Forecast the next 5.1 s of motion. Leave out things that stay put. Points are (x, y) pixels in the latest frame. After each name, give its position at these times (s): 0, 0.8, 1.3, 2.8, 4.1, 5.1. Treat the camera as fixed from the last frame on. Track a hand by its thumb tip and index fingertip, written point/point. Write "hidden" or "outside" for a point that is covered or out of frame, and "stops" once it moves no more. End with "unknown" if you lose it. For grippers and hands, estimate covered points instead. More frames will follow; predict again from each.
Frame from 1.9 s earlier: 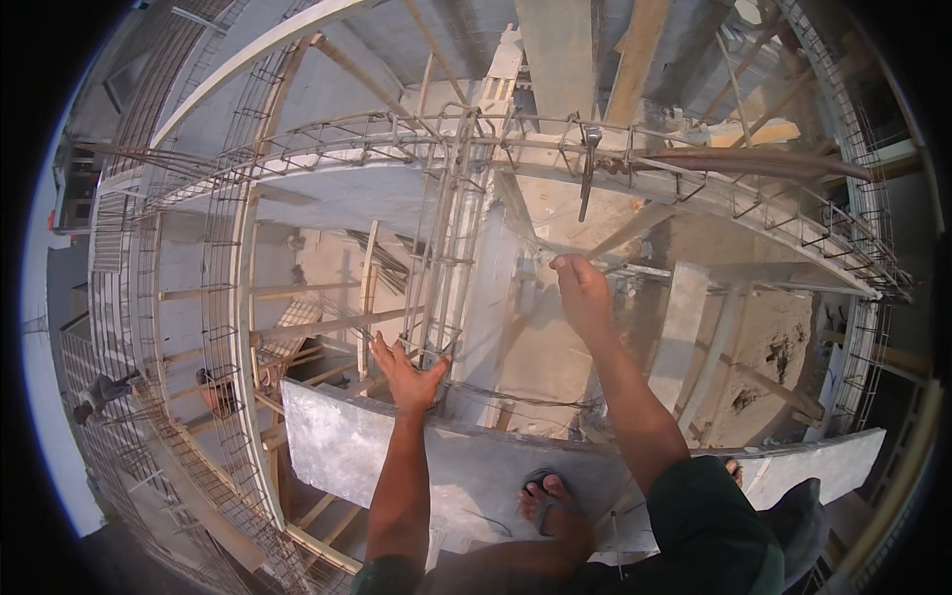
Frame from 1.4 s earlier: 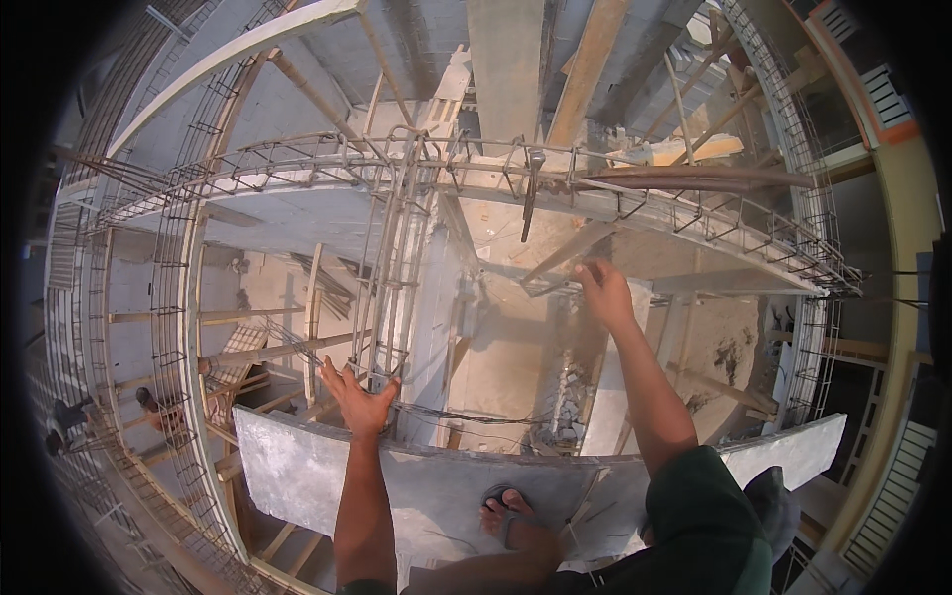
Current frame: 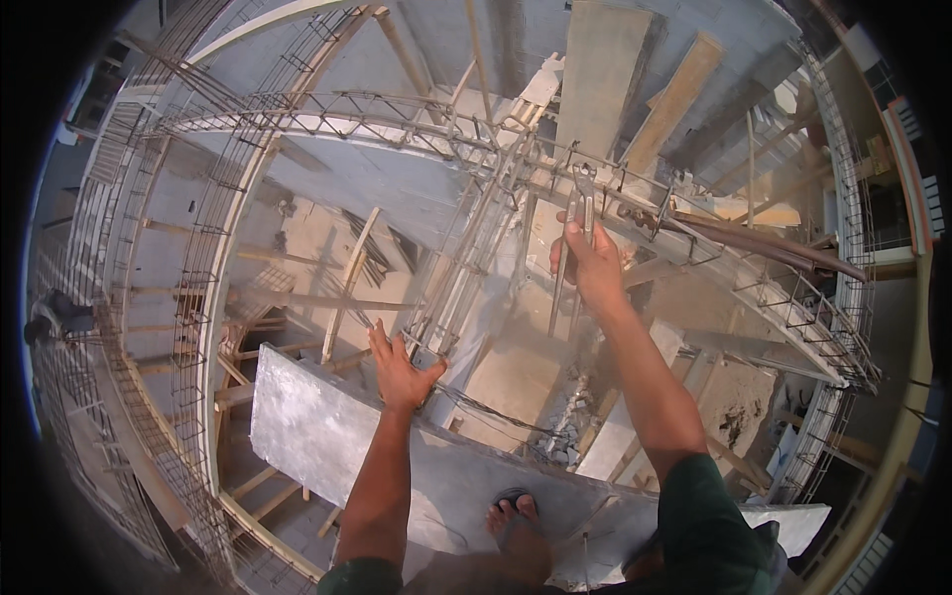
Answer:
metal tie-wire pincers: (576, 238) (534, 283) (527, 264) (526, 283) (545, 248) (537, 264)
right hand: (567, 222)/(557, 219) (547, 303)/(534, 265) (544, 282)/(529, 257) (515, 282)/(522, 294) (554, 267)/(551, 229) (527, 258)/(531, 276)

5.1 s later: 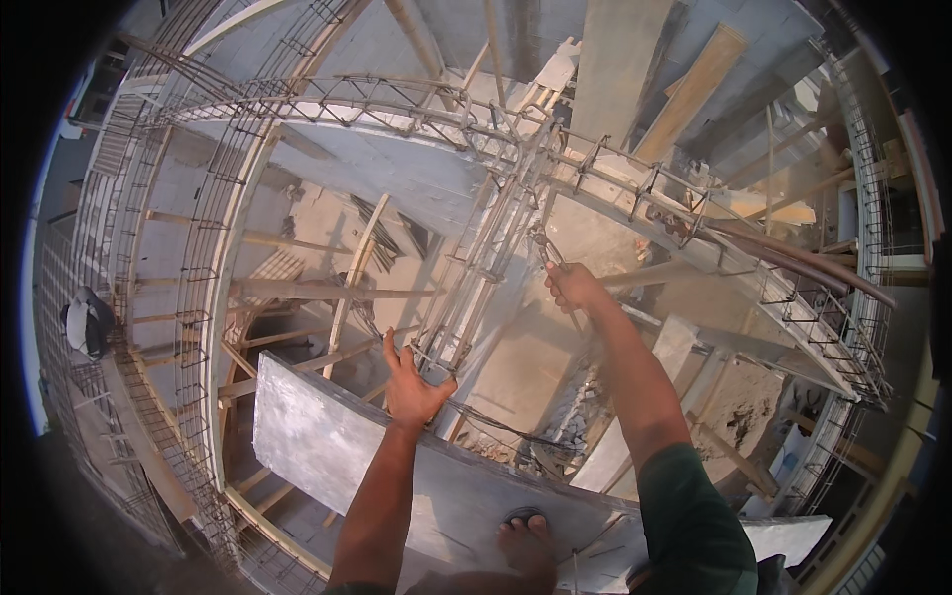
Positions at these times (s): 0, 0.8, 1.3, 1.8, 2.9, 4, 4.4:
metal tie-wire pincers: (556, 272) (548, 268) (556, 278) (634, 379) (584, 317) (522, 288) (546, 298)
right hand: (546, 266)/(550, 285) (537, 253)/(536, 270) (547, 278)/(551, 296) (629, 383)/(627, 382) (567, 317)/(567, 324) (504, 273)/(495, 266) (525, 289)/(520, 286)

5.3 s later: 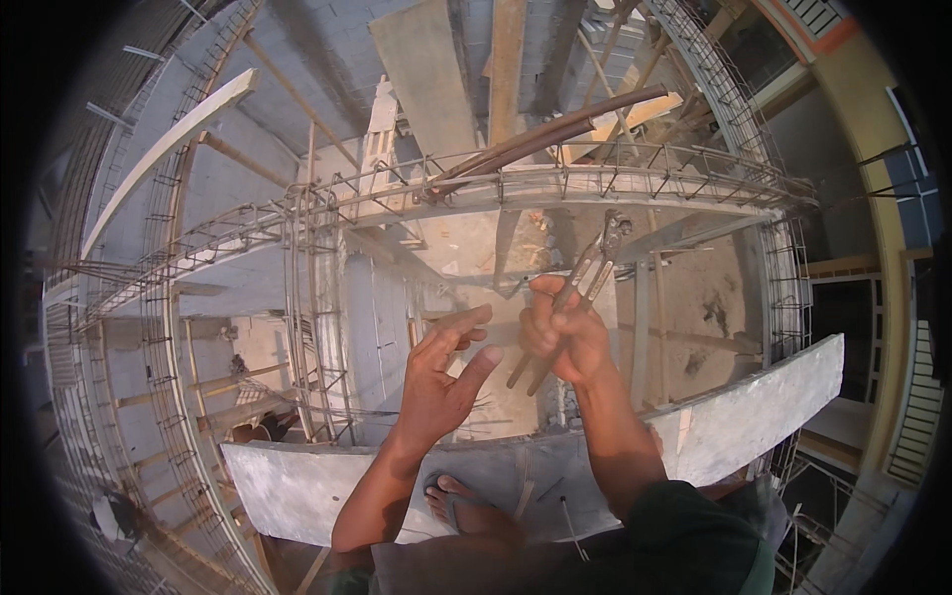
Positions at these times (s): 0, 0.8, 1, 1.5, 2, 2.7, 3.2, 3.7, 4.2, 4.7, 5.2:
metal tie-wire pincers: (573, 297) (598, 337) (685, 368) (717, 441) (710, 446) (733, 440) stops
left hand: (495, 360)/(478, 313) (518, 365)/(517, 335) (466, 405)/(463, 369) (458, 340)/(452, 304) (431, 366)/(417, 335) (652, 358)/(641, 334) (649, 373)/(638, 381) (631, 399)/(629, 394) (676, 371)/(672, 348) (696, 370)/(697, 339) (694, 367)/(691, 345)
right hand: (560, 320)/(530, 280) (609, 362)/(598, 353) (687, 384)/(685, 376) (707, 442)/(726, 444) (705, 446)/(722, 443) (695, 395)/(697, 376) (645, 430)/(648, 417) (646, 433)/(632, 425) (658, 410)/(657, 383) (671, 402)/(678, 374) (669, 400)/(674, 373)

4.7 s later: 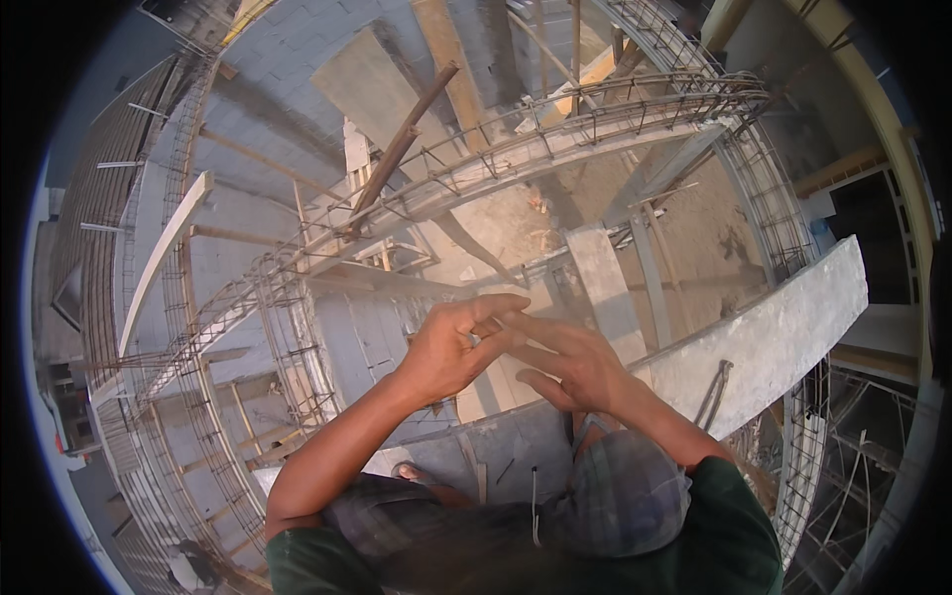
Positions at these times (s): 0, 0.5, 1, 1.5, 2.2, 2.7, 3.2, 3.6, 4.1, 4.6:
metal tie-wire pincers: (716, 394) (716, 394) (716, 394) (716, 394) (716, 394) (716, 394) (716, 392) (619, 367) (418, 310) (306, 427)
left hand: (519, 339)/(523, 303) (519, 336)/(523, 310) (524, 334)/(527, 315) (507, 298)/(514, 265) (504, 297)/(517, 269) (480, 330)/(482, 302) (418, 366)/(415, 338) (332, 435)/(319, 423) (307, 454)/(298, 452) (305, 454)/(304, 455)
right hand: (526, 375)/(508, 345) (524, 372)/(509, 345) (527, 374)/(510, 345) (500, 356)/(512, 308) (511, 336)/(512, 310) (663, 351)/(678, 342) (698, 408)/(721, 395) (665, 357)/(681, 346) (452, 309)/(467, 289) (328, 428)/(332, 414)

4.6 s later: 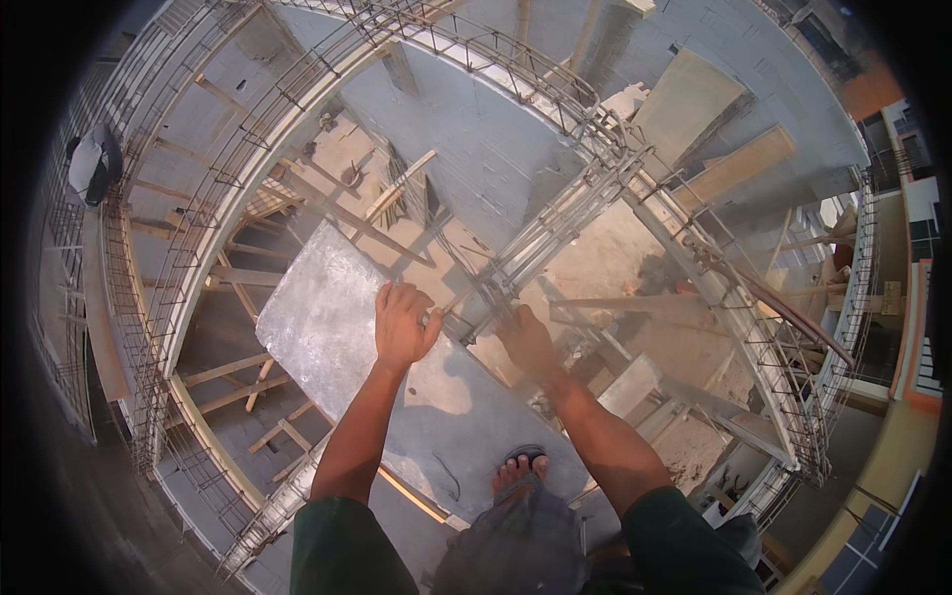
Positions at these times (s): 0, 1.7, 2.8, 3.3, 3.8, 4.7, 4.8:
metal tie-wire pincers: (503, 309) (758, 245) (753, 227) (742, 223) (737, 221) (753, 223) (757, 223)
bundle of thin tie wires: (473, 297) (682, 197) (679, 227) (674, 267) (675, 285) (642, 249) (647, 236)
left hand: (437, 311)/(430, 306) (565, 287)/(527, 217) (605, 169)/(600, 147) (615, 120)/(593, 119) (616, 125)/(585, 117) (606, 129)/(572, 121) (607, 127)/(573, 123)
right hand: (498, 325)/(514, 318) (715, 261)/(720, 262) stops

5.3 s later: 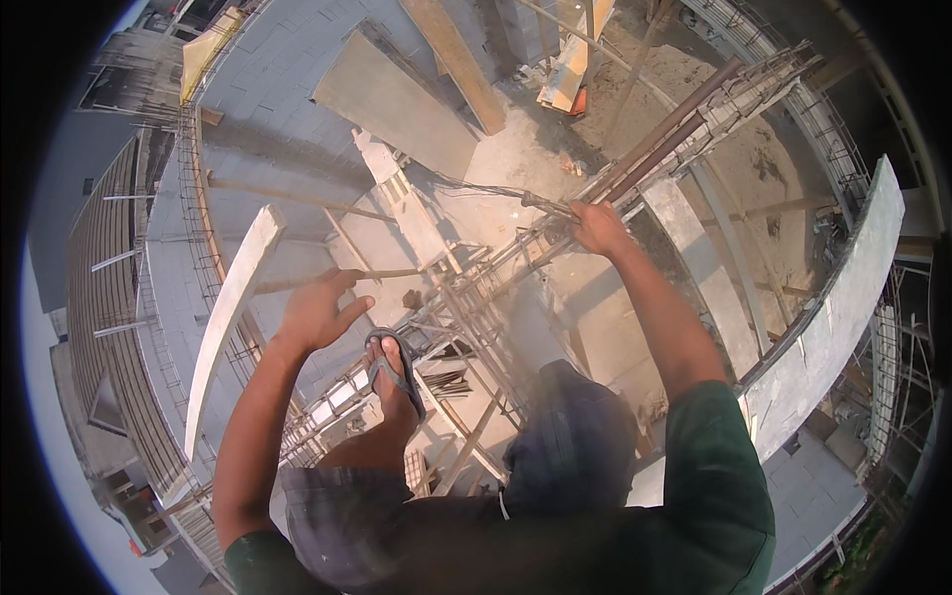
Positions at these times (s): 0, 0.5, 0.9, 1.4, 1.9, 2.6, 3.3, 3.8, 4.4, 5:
metal tie-wire pincers: (556, 210) (557, 208) (566, 215) (558, 222) (555, 264) (566, 256) (624, 282) (563, 235) (554, 232) (509, 214)
bundle of thin tie wires: (503, 192) (506, 189) (469, 179) (469, 142) (486, 177) (526, 207) (494, 180) (468, 164) stops
left hand: (369, 302)/(357, 278) (404, 297)/(408, 268) (433, 293)/(438, 276) (449, 278)/(458, 257) (518, 217)/(541, 200) (529, 227)/(537, 231) (524, 218)/(538, 206) (514, 231)/(531, 215) (513, 249)/(534, 217) (530, 247)/(552, 212)
right hand: (577, 225)/(576, 219) (578, 226)/(576, 220) (580, 225)/(582, 219) (572, 242)/(572, 226) (554, 269)/(558, 250) (559, 260)/(566, 263) (614, 262)/(624, 259) (559, 255)/(565, 244) (559, 246)/(567, 235) (506, 229)/(519, 221)

